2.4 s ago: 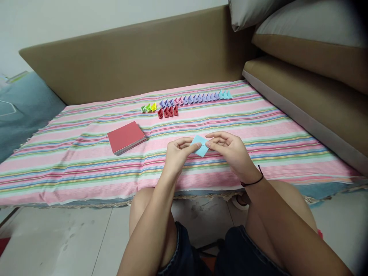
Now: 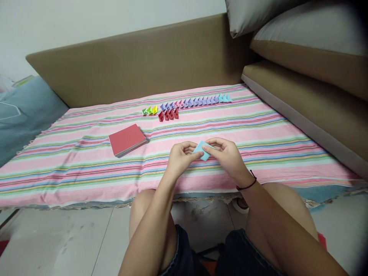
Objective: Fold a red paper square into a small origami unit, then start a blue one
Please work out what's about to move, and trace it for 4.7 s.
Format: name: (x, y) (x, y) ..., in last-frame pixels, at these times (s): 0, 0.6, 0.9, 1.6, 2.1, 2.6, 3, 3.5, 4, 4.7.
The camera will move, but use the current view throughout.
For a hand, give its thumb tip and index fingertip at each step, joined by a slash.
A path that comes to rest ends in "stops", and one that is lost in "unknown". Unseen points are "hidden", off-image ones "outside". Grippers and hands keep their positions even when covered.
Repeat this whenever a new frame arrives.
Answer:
light blue folded origami paper: (202, 150) (205, 146) (201, 138) (198, 149) (199, 150) (199, 151) (203, 142) (203, 139) stops
left hand: (207, 154)/(203, 149) (203, 147)/(199, 144) (200, 140)/(205, 144) (195, 142)/(197, 148) (201, 147)/(200, 146) (198, 146)/(199, 144) (200, 145)/(202, 141) (198, 142)/(201, 141) (197, 140)/(198, 136) (200, 142)/(200, 135)
right hand: (203, 146)/(203, 145) (207, 143)/(206, 142) (205, 148)/(197, 144) (212, 150)/(196, 147) (206, 153)/(199, 155) (208, 151)/(203, 151) (209, 146)/(208, 146) (210, 141)/(210, 140) (209, 142)/(210, 139) (211, 140)/(214, 141)

